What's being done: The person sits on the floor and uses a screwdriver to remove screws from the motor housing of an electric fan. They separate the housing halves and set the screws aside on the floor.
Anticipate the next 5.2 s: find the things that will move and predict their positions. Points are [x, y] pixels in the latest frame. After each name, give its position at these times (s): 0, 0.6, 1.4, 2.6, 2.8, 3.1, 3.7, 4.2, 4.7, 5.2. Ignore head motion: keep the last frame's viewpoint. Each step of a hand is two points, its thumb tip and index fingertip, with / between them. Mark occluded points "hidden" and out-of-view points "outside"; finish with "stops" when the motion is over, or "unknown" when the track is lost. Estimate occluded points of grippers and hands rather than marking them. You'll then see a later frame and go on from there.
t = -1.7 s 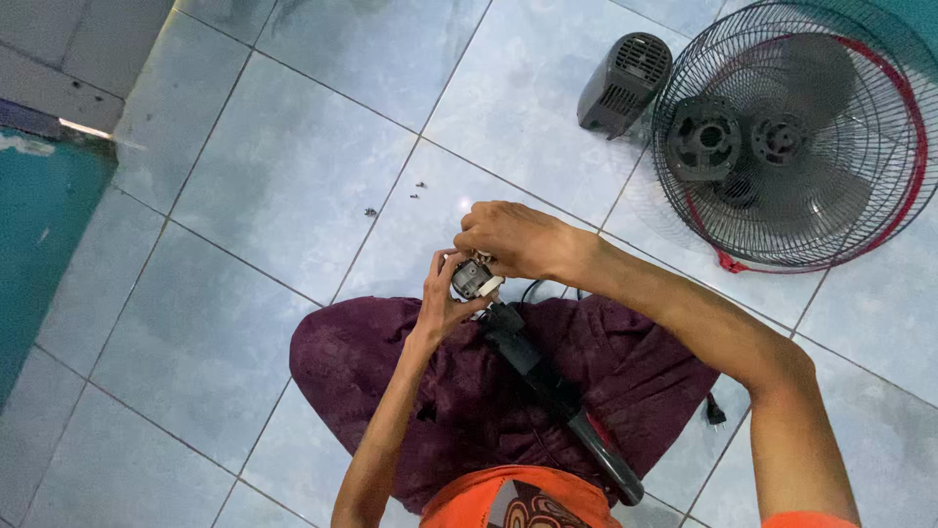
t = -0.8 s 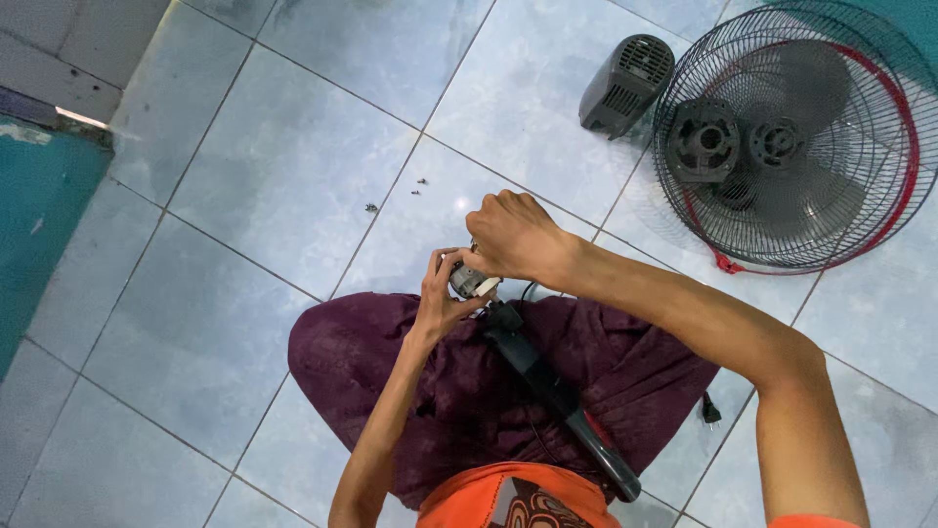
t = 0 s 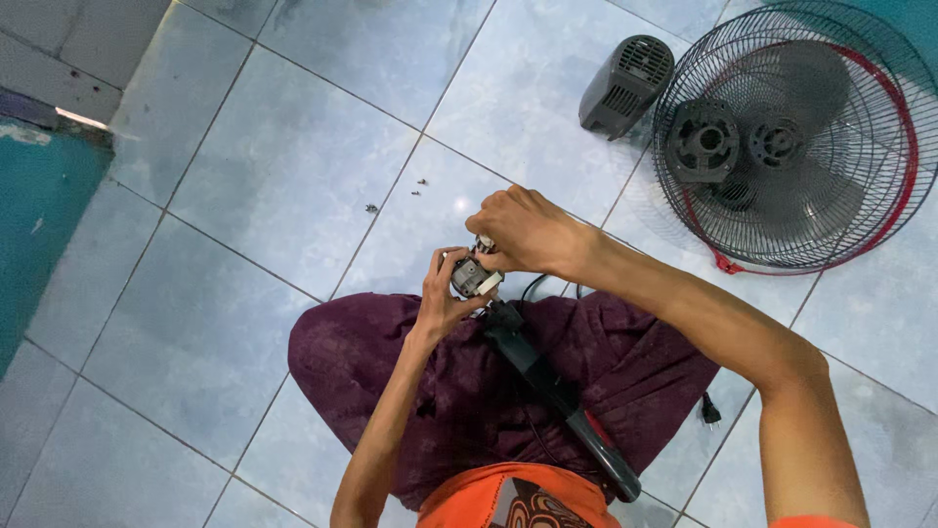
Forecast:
right hand: [483, 254]/[497, 234] [494, 252]/[487, 256] [481, 274]/[474, 254] [457, 258]/[475, 238] [479, 257]/[459, 244] [472, 255]/[469, 240] [471, 269]/[447, 232] [484, 270]/[471, 233] [478, 246]/[481, 215] [471, 247]/[477, 222]

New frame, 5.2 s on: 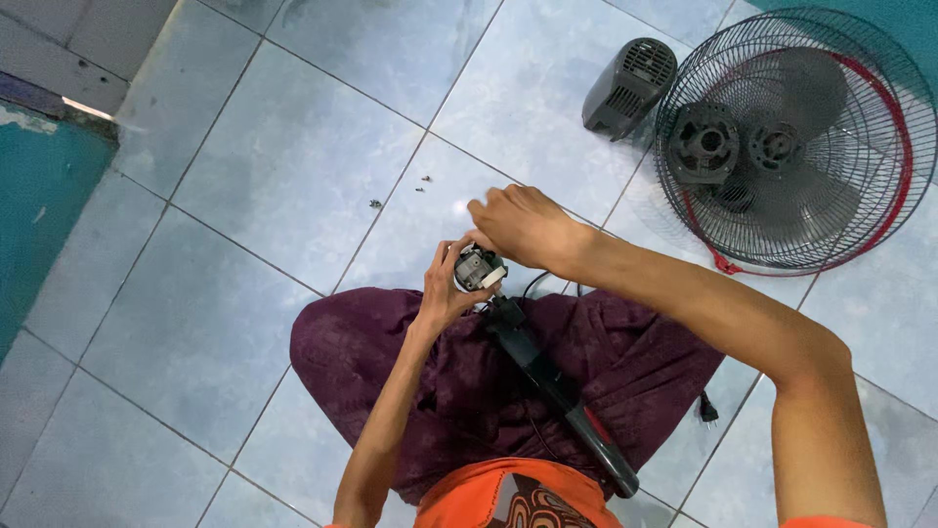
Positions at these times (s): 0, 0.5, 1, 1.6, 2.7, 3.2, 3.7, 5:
red-handled screwdriver: [481, 241] [479, 241] [487, 237] [491, 246] [501, 238] [516, 232] [530, 235] hidden
right hand: [476, 240]/[482, 217] [482, 243]/[472, 227] [478, 250]/[487, 214] [487, 245]/[482, 231] [503, 249]/[517, 225] [545, 226]/[519, 222] [531, 253]/[534, 233] [490, 253]/[481, 252]

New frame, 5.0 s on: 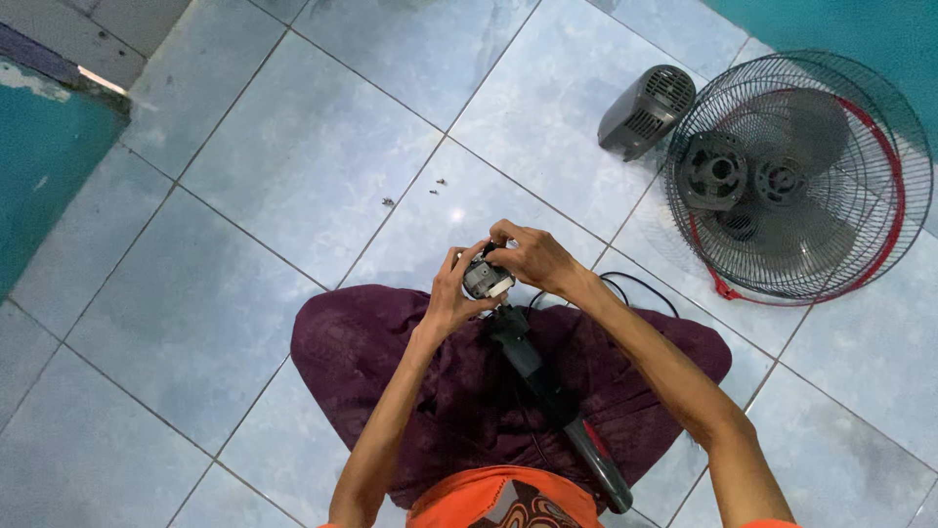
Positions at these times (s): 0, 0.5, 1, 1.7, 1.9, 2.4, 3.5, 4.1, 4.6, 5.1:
small metal screw: hidden [490, 217] [453, 174] [444, 179] stops
left hand: [502, 298]/[487, 241] [502, 299]/[489, 241] [505, 302]/[492, 242] [505, 302]/[490, 243] [506, 303]/[491, 244] [511, 299]/[476, 233] [438, 253]/[466, 238] [460, 242]/[472, 242] [452, 246]/[456, 237] [501, 302]/[466, 262]
right hand: [500, 257]/[492, 256] [495, 224]/[495, 220] [462, 177]/[460, 176] [461, 184]/[456, 180] [477, 211]/[467, 217] [511, 254]/[505, 246] [474, 234]/[470, 221] [492, 311]/[490, 250] [496, 305]/[486, 263] [502, 306]/[485, 259]

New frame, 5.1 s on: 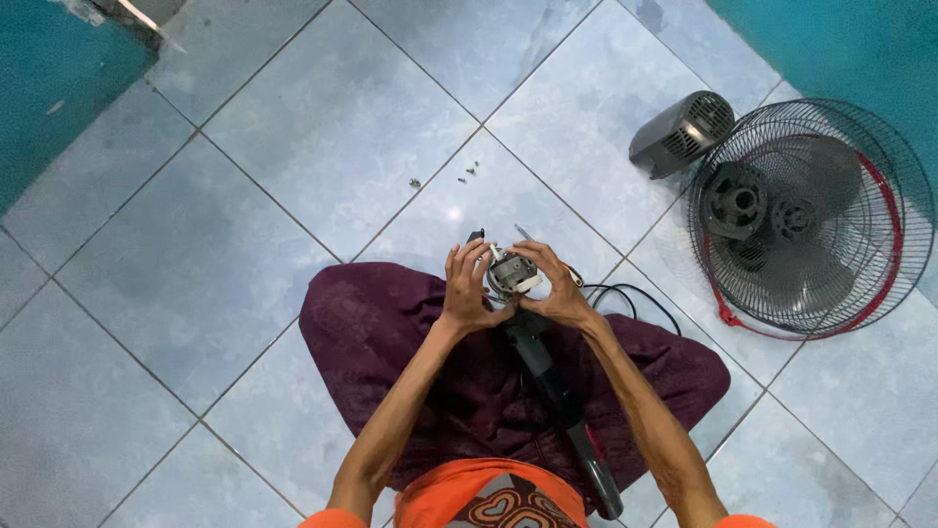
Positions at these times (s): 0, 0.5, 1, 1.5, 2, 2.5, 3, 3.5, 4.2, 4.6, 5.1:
fan motor with black stand column: [522, 324] [517, 324] [520, 325] [521, 326] [519, 327] [518, 326] [518, 294] [529, 298] [547, 310] stops
red-handled screwdriver: [569, 270] [551, 257] [566, 241] [597, 276] [583, 272] [566, 270] [573, 263] [557, 246] [548, 252] [535, 246] hidden
left hand: [515, 296]/[491, 251] [519, 295]/[489, 241] [523, 300]/[510, 255] [523, 298]/[496, 249] [523, 300]/[510, 253] [519, 301]/[508, 258] [506, 269]/[475, 235] [520, 283]/[473, 223] [531, 294]/[491, 235] [541, 295]/[499, 232] [539, 293]/[506, 248]
right hand: [516, 300]/[509, 250] [554, 276]/[558, 250] [562, 256]/[566, 235] [600, 292]/[583, 265] [583, 288]/[564, 264] [565, 283]/[547, 264] [567, 272]/[560, 254] [568, 255]/[548, 240] [565, 254]/[541, 246] [556, 251]/[537, 243] [533, 255]/[532, 246]

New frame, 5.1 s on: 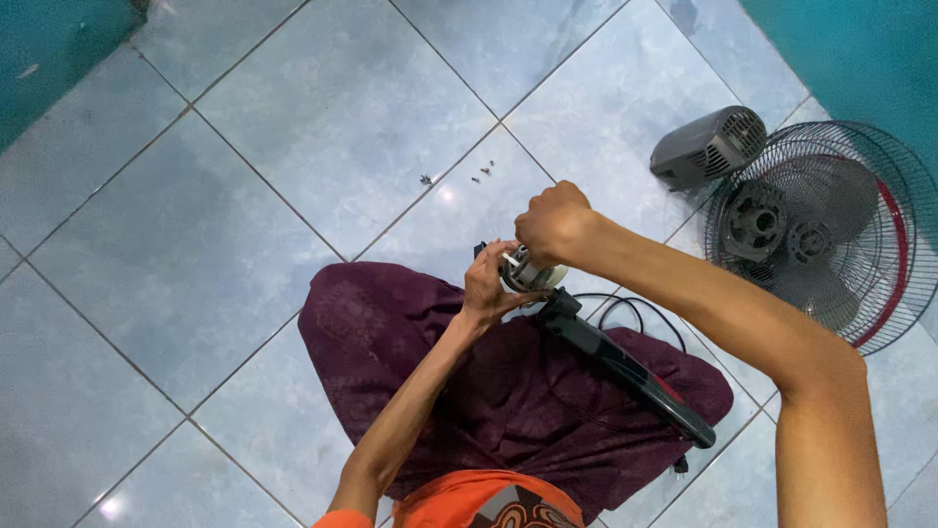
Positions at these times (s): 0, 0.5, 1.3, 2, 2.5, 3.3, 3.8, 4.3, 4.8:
right hand: [544, 255]/[542, 245] [544, 257]/[547, 249] [541, 262]/[548, 257] [544, 262]/[546, 255] [539, 262]/[537, 255] [524, 259]/[529, 249] [536, 258]/[535, 249] [527, 253]/[522, 233] [526, 262]/[530, 228]

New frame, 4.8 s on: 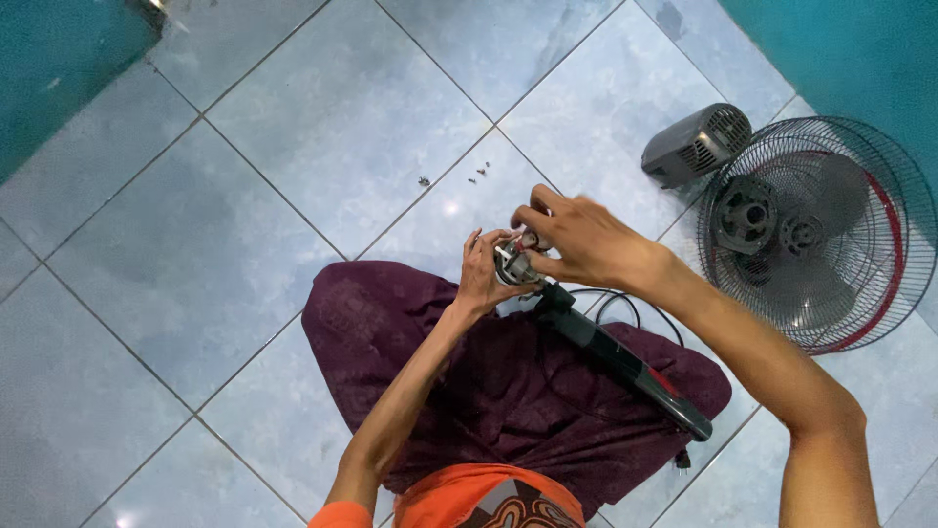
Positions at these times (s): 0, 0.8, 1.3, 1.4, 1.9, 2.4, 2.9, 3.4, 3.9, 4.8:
red-handled screwdriver: [525, 241] [525, 236] [535, 228] [532, 227] [529, 230] [526, 230] [530, 217] [525, 232] stops
right hand: [520, 254]/[523, 222] [519, 252]/[513, 213] [539, 237]/[528, 205] [527, 242]/[525, 208] [523, 222]/[538, 192] [519, 221]/[533, 197] [521, 229]/[519, 199] [523, 245]/[511, 218] [518, 244]/[519, 203] [514, 241]/[521, 203]

